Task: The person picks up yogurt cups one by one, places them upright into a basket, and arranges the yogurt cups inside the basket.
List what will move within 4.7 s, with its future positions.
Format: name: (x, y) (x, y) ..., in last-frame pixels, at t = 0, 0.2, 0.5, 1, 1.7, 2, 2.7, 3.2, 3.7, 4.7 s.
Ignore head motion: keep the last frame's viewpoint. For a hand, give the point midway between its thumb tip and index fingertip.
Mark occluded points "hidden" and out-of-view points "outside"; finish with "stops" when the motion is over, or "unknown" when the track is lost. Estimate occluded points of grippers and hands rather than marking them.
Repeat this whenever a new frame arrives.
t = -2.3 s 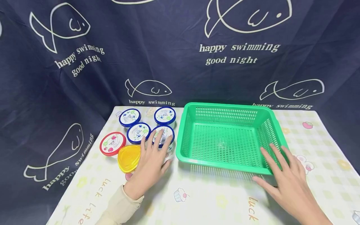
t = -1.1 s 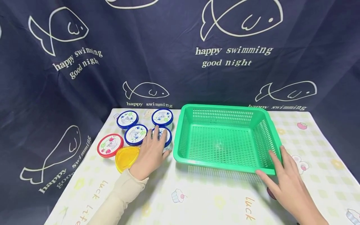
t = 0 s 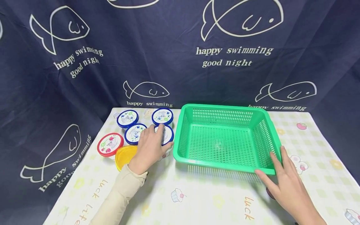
white yogurt cup with blue-rimmed lid: (163, 137) (161, 133) (161, 124) (174, 113) (195, 113) (199, 112) (200, 117) (203, 119) (201, 121) (200, 123)
left hand: (171, 135) (169, 132) (169, 124) (183, 114) (203, 115) (207, 113) (209, 115) (212, 118) (210, 119) (208, 122)

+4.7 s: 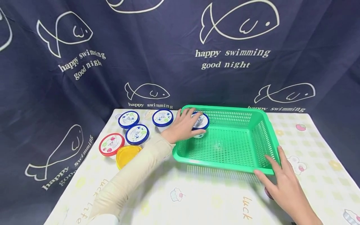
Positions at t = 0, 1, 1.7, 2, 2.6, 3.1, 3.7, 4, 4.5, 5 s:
yogurt cup with yellow triangular lid: (128, 158) (128, 158) (128, 158) (128, 158) (128, 158) (128, 158) (134, 154) (136, 154) (147, 146) (148, 144)
left hand: (207, 122) (189, 128) (179, 138) (171, 145) (155, 150) (148, 153) (146, 153) (148, 153) (159, 146) (161, 142)

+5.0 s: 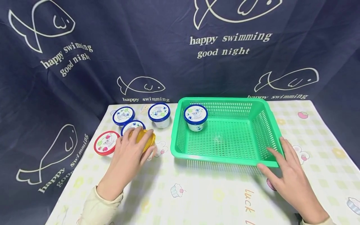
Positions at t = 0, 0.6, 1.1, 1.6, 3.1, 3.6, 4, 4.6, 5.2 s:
yogurt cup with yellow triangular lid: (143, 143) (143, 139) (146, 131) (161, 121) (194, 127) (194, 131) (194, 132) stops
left hand: (157, 140) (157, 136) (159, 128) (175, 120) (208, 127) (208, 131) (208, 134) (210, 133) (202, 125)

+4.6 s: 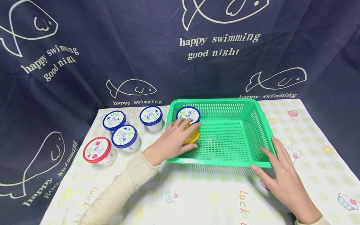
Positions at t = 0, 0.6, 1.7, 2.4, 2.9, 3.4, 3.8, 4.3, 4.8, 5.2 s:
white yogurt cup with blue-rimmed lid: (152, 118) (152, 118) (152, 118) (152, 118) (151, 116) (152, 116) (151, 116) (152, 118) (152, 113) (155, 107)
left hand: (203, 135) (195, 127) (168, 115) (163, 113) (163, 112) (163, 112) (163, 112) (163, 115) (163, 109) (165, 103)

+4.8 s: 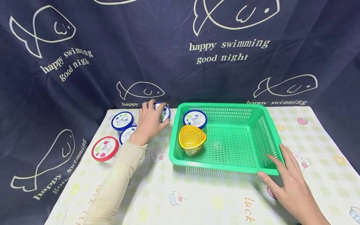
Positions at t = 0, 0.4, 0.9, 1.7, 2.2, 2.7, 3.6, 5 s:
white yogurt cup with blue-rimmed lid: (160, 114) (163, 109) (171, 103) (191, 104) (210, 105) (223, 111) (221, 120) (222, 125)
left hand: (171, 111) (174, 105) (183, 100) (203, 103) (222, 105) (236, 111) (233, 120) (237, 120)

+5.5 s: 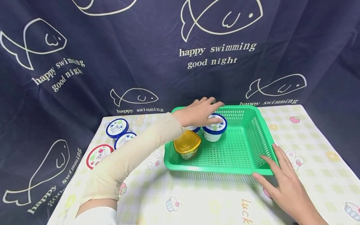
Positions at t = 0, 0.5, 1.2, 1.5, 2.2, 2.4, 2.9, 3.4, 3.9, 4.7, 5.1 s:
left hand: (227, 114) (219, 113) (208, 114) (201, 115) (186, 119) (183, 121) (170, 127) (165, 132) (157, 134) (139, 137) (139, 139)

